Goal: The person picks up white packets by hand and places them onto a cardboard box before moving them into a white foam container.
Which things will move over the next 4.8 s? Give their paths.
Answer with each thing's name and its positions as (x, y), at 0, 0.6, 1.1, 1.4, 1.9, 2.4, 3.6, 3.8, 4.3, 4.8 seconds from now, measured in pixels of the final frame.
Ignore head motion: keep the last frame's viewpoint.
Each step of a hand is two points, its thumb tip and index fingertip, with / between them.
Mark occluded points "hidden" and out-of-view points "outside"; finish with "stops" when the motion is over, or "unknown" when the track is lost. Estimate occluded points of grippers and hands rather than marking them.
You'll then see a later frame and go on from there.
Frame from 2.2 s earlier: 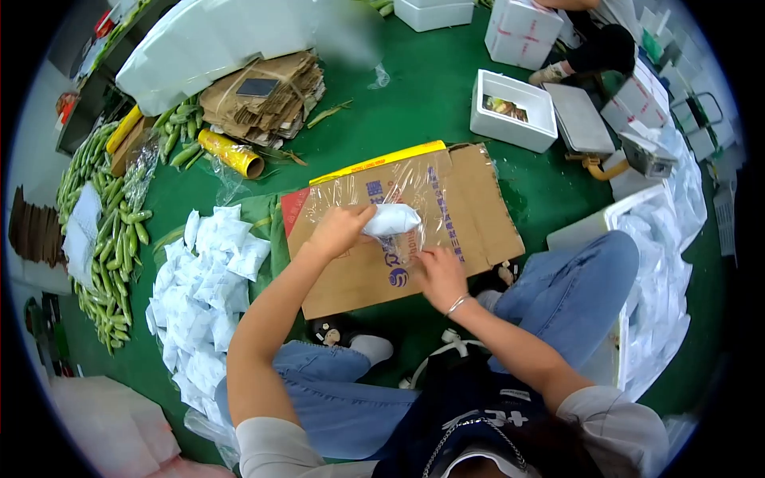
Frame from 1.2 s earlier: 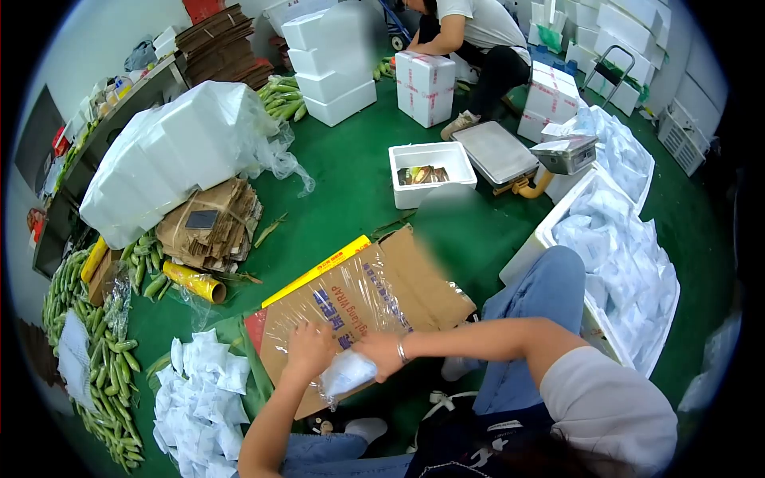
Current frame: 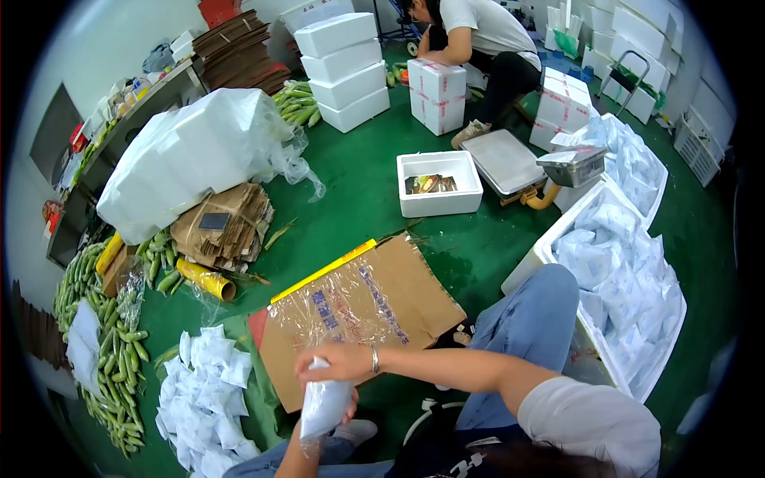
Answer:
white packet: (324, 403) (308, 387) (287, 432) hidden hidden hidden hidden hidden hidden hidden
white packet: hidden hidden hidden hidden hidden (218, 458) (322, 313) (319, 328) (333, 300) (331, 356)
clear cling film sheet: (335, 311) (335, 311) (335, 311) (335, 311) (335, 311) (345, 308) (340, 307) (344, 305) (349, 300) (327, 318)
left hand: (317, 378)/(353, 393) (285, 381)/(301, 373) (313, 453)/(301, 432) unknown
right hand: (310, 376)/(304, 383) (326, 427)/(303, 410) (283, 469)/(254, 455) (271, 383)/(262, 374) (309, 369)/(301, 361) (385, 355)/(383, 352) (348, 330)/(335, 299) (347, 339)/(327, 306) (361, 330)/(367, 310) (347, 340)/(336, 323)

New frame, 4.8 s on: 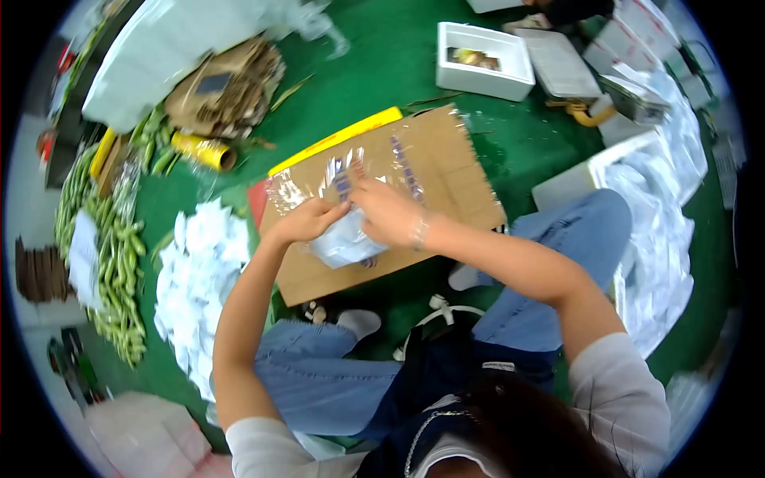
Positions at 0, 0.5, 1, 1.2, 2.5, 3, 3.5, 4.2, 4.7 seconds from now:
white packet: (347, 240) (357, 228) (362, 229) (379, 265) (362, 270) (408, 308) (439, 328) (425, 347) outside
left hand: (348, 214)/(342, 218) (348, 214)/(330, 190) (358, 204)/(352, 206) (363, 238)/(382, 250) (346, 268)/(346, 260) (422, 311)/(412, 283) (442, 346)/(437, 311) (415, 372)/(414, 325) outside
right hand: (370, 222)/(359, 199) (372, 232)/(367, 220) (319, 192)/(324, 210) (329, 218)/(322, 214) (378, 311)/(369, 269) (402, 314)/(422, 271) (417, 332)/(408, 304) (441, 387)/(415, 319) outside

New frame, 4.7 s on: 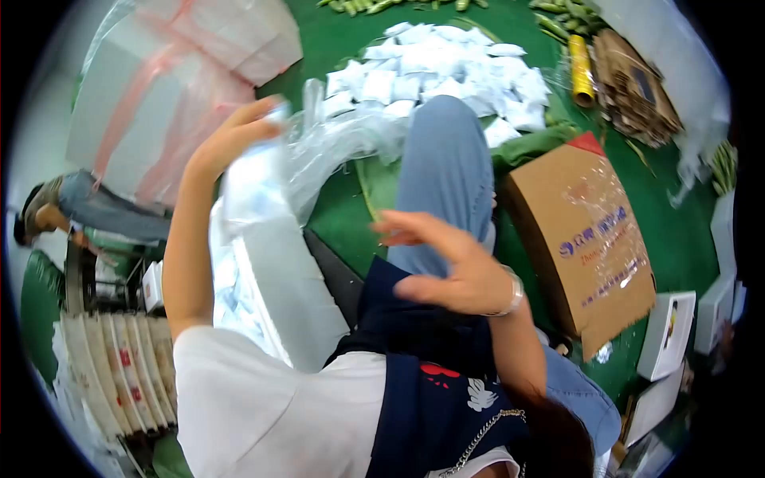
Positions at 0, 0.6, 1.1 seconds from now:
left hand: (270, 132)/(271, 112) (357, 105)/(355, 100) (503, 146)/(482, 122)
right hand: (410, 279)/(396, 214) (545, 216)/(541, 214) (556, 269)/(555, 267)

